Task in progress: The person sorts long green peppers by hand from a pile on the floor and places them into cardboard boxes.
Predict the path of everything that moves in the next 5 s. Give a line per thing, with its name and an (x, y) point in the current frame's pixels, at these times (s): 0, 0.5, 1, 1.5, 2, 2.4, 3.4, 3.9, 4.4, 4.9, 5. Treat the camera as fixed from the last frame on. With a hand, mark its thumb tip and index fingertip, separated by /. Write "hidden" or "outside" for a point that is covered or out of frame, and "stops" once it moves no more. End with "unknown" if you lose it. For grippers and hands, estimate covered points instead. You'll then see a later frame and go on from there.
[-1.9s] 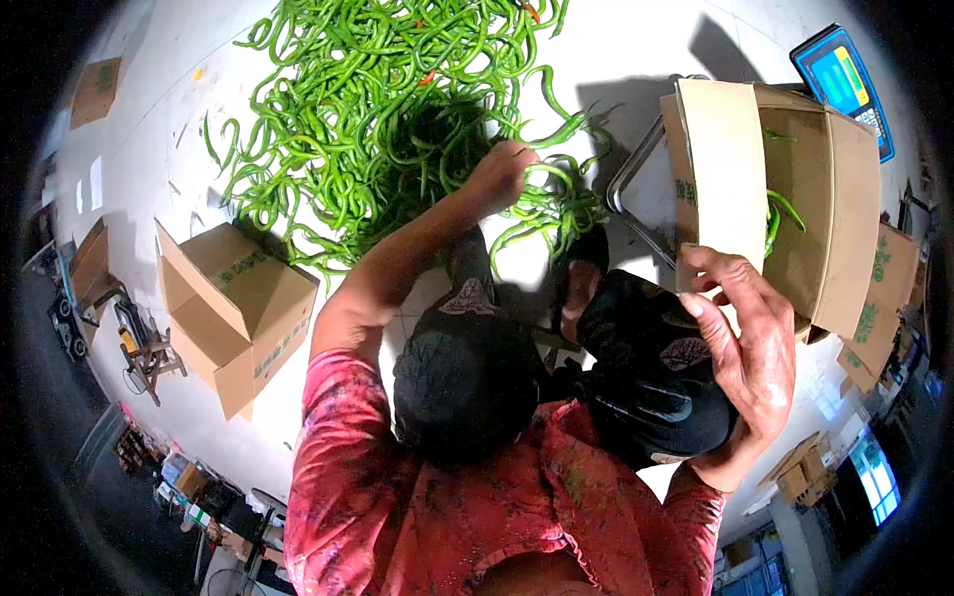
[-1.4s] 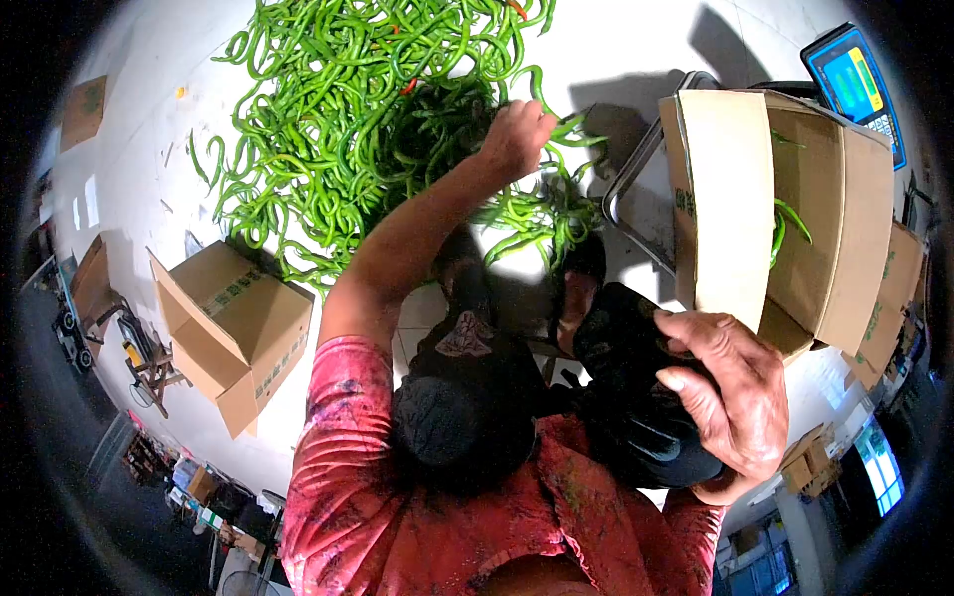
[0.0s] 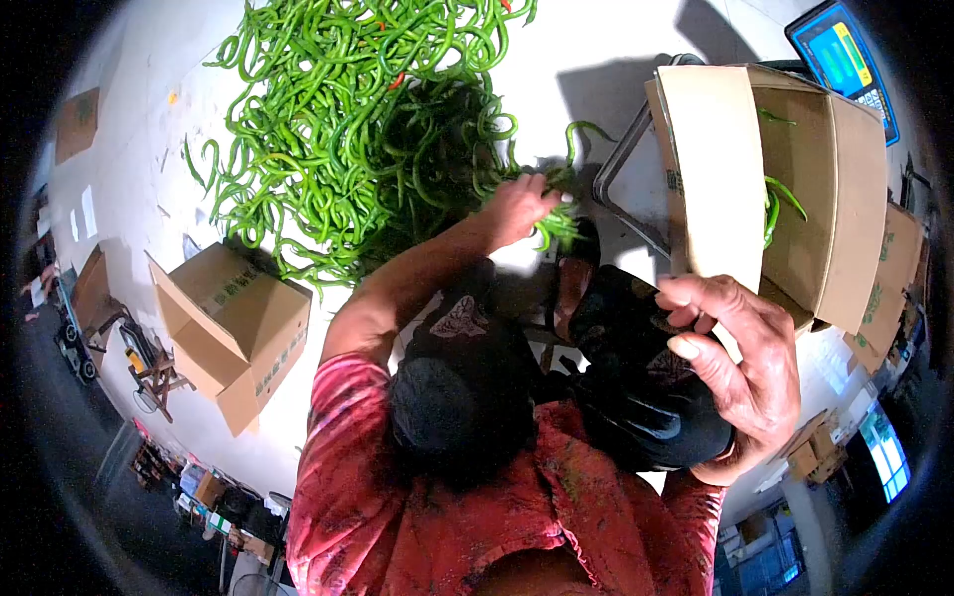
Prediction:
bunch of long green peppers: (540, 212) (335, 135) (273, 517) (466, 459) (528, 455) (549, 385) (668, 469) (659, 455) (685, 424) (723, 407) (737, 395)
left hand: (538, 210)/(552, 195) (320, 94)/(349, 17) unknown
right hand: (675, 348)/(676, 284) (672, 338)/(673, 284) (532, 484)/(571, 354) (636, 515)/(671, 374) (848, 425)/(819, 386) (894, 373)/(883, 306) (914, 430)/(924, 386) (671, 529)/(744, 336) (704, 450)/(684, 396) (745, 478)/(749, 410) (758, 457)/(761, 377)

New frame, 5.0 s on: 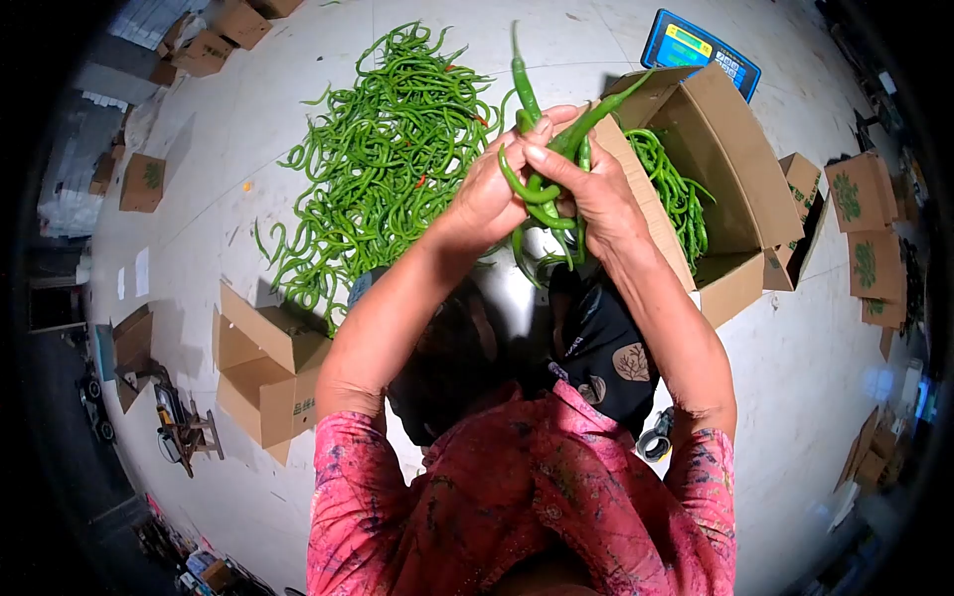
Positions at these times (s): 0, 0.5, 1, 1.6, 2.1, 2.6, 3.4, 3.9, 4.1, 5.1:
bunch of long green peppers: (549, 167) (559, 174) (738, 137) hidden hidden hidden hidden hidden hidden hidden
bunch of long green peppers: hidden hidden hidden hidden (392, 226) (386, 201) (423, 187) (381, 181) (331, 176) (450, 127)
left hand: (539, 120)/(569, 113) (537, 108)/(570, 111) (474, 100)/(493, 91) (369, 294)/(366, 287) (406, 223)/(391, 222) (391, 210)/(390, 204) (443, 201)/(439, 189) (387, 183)/(378, 173) (346, 173)/(333, 164) (463, 104)/(464, 67)
right hand: (533, 148)/(533, 142) (528, 175)/(525, 161) (707, 149)/(722, 147) (502, 255)/(495, 212) (486, 243)/(475, 210) (494, 257)/(477, 220) (502, 249)/(482, 214) (508, 238)/(490, 210) (513, 240)/(494, 204) (488, 172)/(462, 164)

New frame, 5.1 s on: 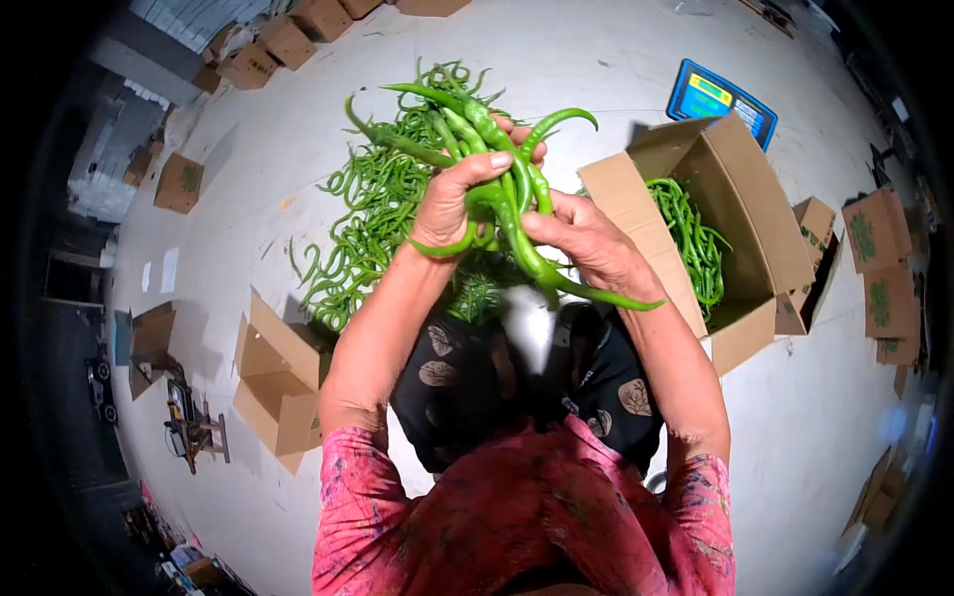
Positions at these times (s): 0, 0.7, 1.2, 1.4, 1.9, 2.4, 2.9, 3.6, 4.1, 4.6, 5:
bunch of long green peppers: (492, 176) (532, 189) (532, 194) (530, 194) (475, 171) (507, 179) (532, 191) (538, 197) (688, 174) (661, 200) hidden
left hand: (504, 156)/(506, 122) (530, 163)/(535, 136) (518, 167)/(523, 152) (531, 171)/(536, 155) (498, 161)/(508, 148) (527, 165)/(535, 150) (552, 179)/(560, 155) (539, 160)/(552, 159) (569, 180)/(587, 180) (409, 167)/(423, 158) (410, 328)/(401, 319)
right hand: (524, 218)/(500, 208) (558, 195)/(538, 171) (569, 190)/(556, 174) (562, 197)/(550, 183) (610, 168)/(596, 148) (714, 189)/(718, 167) (614, 211)/(617, 213) (582, 197)/(578, 190) (681, 188)/(679, 173) (657, 212)/(662, 193) (519, 292)/(506, 261)

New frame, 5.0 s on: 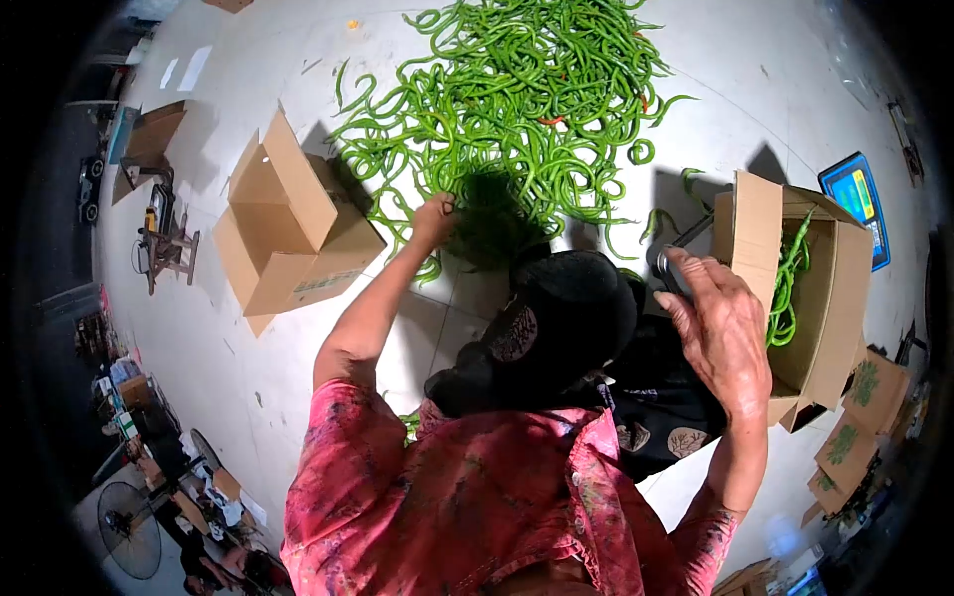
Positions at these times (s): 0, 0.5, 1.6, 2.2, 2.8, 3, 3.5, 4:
bunch of long green peppers: hidden hidden (563, 172) (566, 165) (545, 94) (528, 75) (539, 60) (676, 116)
left hand: (457, 216)/(450, 201) (501, 178)/(511, 154) (555, 178)/(576, 177) (561, 177)/(562, 174) (524, 90)/(541, 60) (526, 87)/(520, 67) (544, 39)/(548, 29) (690, 92)/(688, 79)
right hand: (674, 298)/(680, 253) (661, 276)/(661, 233) (662, 278)/(655, 228) (667, 280)/(658, 226) (669, 273)/(667, 229) (670, 273)/(674, 230) (697, 261)/(708, 223) (761, 235)/(788, 204)

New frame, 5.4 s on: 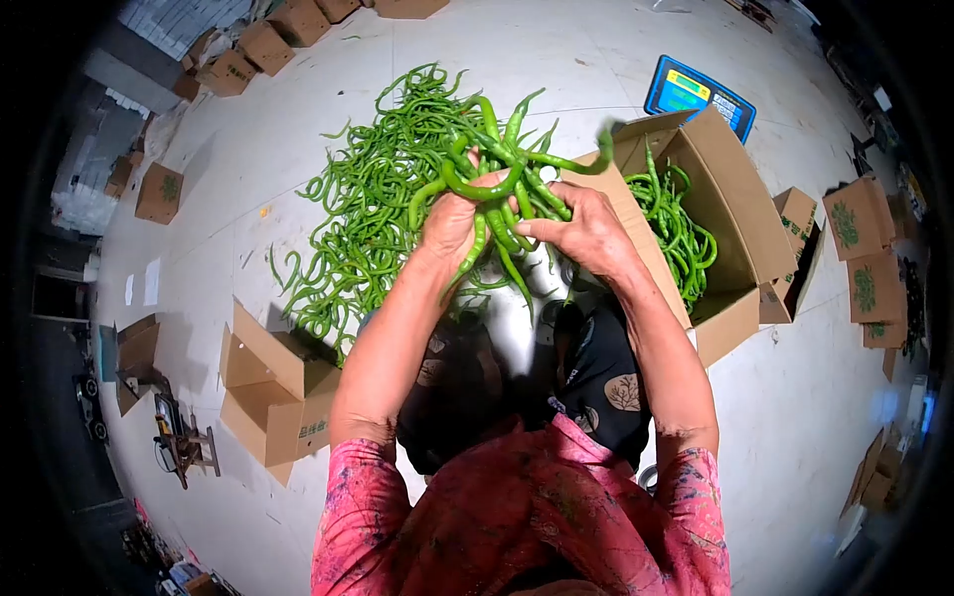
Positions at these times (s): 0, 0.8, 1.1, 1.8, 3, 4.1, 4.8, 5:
bunch of long green peppers: (496, 179) (540, 188) (526, 193) (516, 195) (509, 199) (496, 205) hidden hidden
left hand: (497, 171)/(490, 146) (559, 177)/(560, 148) (551, 180)/(558, 150) (540, 196)/(550, 164) (498, 152)/(521, 150) (503, 143)/(512, 141) (602, 197)/(576, 170) (625, 240)/(607, 227)
right hand: (525, 233)/(524, 205) (697, 230)/(712, 222) (705, 224)/(715, 204) (592, 158)/(582, 152) (531, 222)/(548, 192) (695, 179)/(692, 164) (654, 316)/(677, 299) (669, 283)/(684, 281)

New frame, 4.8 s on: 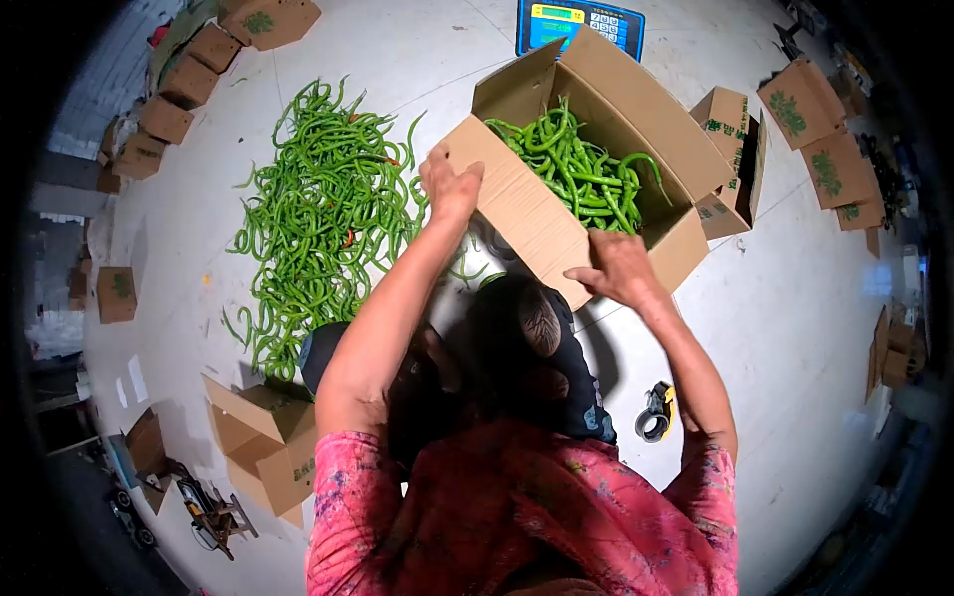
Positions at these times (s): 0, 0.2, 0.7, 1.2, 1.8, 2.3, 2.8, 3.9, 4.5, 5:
open cardboard box with green peppers: (584, 171) (594, 164) (614, 168) (607, 190) (595, 192) (580, 171) stops
bunch of long green peppers: hidden hidden hidden hidden hidden (369, 386) (328, 341) (346, 324) (297, 305) (238, 266)
left hand: (478, 167)/(445, 148) (519, 202)/(502, 192) (504, 215)/(505, 210) (503, 237)/(505, 229) (360, 242)/(364, 235) (376, 397)/(374, 394) (342, 345)/(326, 337) (371, 317)/(335, 322) (290, 316)/(293, 299) (212, 276)/(233, 240)
right hand: (571, 274)/(596, 247) (582, 232)/(601, 224) (611, 239)/(623, 228) (601, 258)/(610, 250) (574, 272)/(600, 261) (421, 280)/(404, 247) (378, 297)/(369, 276) (379, 297)/(365, 272) (377, 296)/(359, 272) (341, 280)/(342, 256)

